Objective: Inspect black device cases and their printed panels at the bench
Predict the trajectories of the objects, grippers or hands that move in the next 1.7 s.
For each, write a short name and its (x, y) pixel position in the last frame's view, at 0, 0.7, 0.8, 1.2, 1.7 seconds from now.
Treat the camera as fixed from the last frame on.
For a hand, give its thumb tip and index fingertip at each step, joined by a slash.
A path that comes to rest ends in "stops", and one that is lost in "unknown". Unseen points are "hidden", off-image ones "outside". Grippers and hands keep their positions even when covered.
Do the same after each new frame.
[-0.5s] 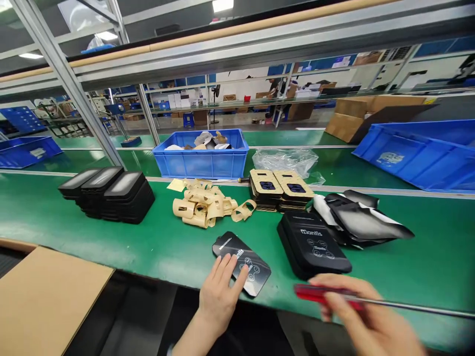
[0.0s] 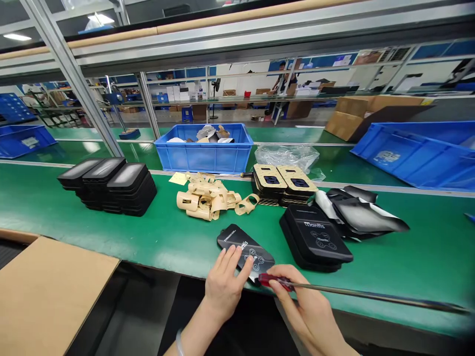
long screwdriver with red handle: (345, 292) (348, 305) (330, 303) (369, 280) (410, 288)
left hand: (235, 269)/(253, 258) (234, 269)/(253, 258) (235, 270)/(253, 258) (234, 272)/(252, 258) (261, 290)/(251, 260)
right hand: (274, 282)/(268, 277) (278, 284)/(272, 277) (275, 283)/(268, 279) (294, 262)/(290, 257) (335, 271)/(326, 265)

